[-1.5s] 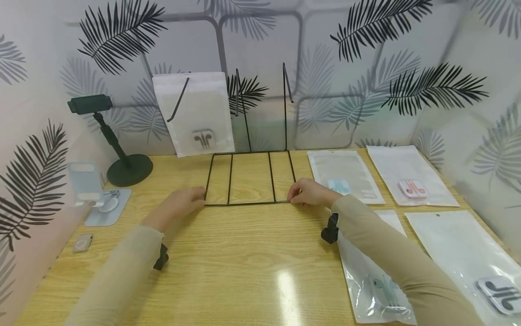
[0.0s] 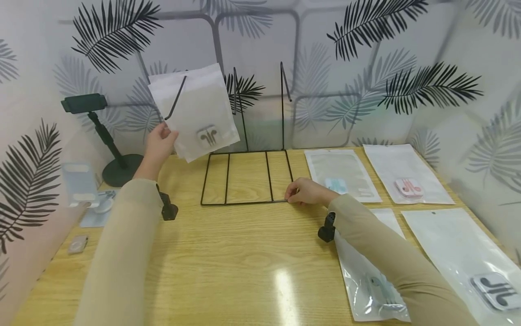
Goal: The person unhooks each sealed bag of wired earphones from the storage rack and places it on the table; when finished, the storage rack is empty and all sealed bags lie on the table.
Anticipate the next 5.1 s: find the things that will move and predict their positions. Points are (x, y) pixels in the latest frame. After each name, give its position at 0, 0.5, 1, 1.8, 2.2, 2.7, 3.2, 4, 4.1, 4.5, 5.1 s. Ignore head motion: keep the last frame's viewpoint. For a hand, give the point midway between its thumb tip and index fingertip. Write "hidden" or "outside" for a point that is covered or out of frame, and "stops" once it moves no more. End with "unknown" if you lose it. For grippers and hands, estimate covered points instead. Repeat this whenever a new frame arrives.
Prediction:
frosted white sealed bag of wired earphones: (195, 113) (192, 117) (192, 120) (191, 136) (189, 149) (185, 164) (238, 213) (264, 257) (266, 260) (270, 262) (271, 262)
left hand: (180, 129) (187, 127) (184, 127) (176, 139) (171, 153) (166, 171) (213, 204) (241, 236) (238, 242) (237, 248) (234, 243)

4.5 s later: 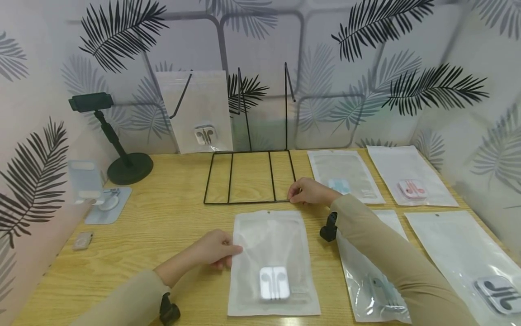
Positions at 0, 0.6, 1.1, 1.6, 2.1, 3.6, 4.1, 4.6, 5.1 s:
glossy white sealed bag of black earphones: (196, 112) (196, 112) (196, 112) (196, 112) (197, 111) (193, 118) (191, 128) (188, 141) (184, 155)
left hand: (239, 247) (236, 243) (216, 182) (179, 132) (177, 118) (183, 125) (181, 130) (175, 140) (171, 153)

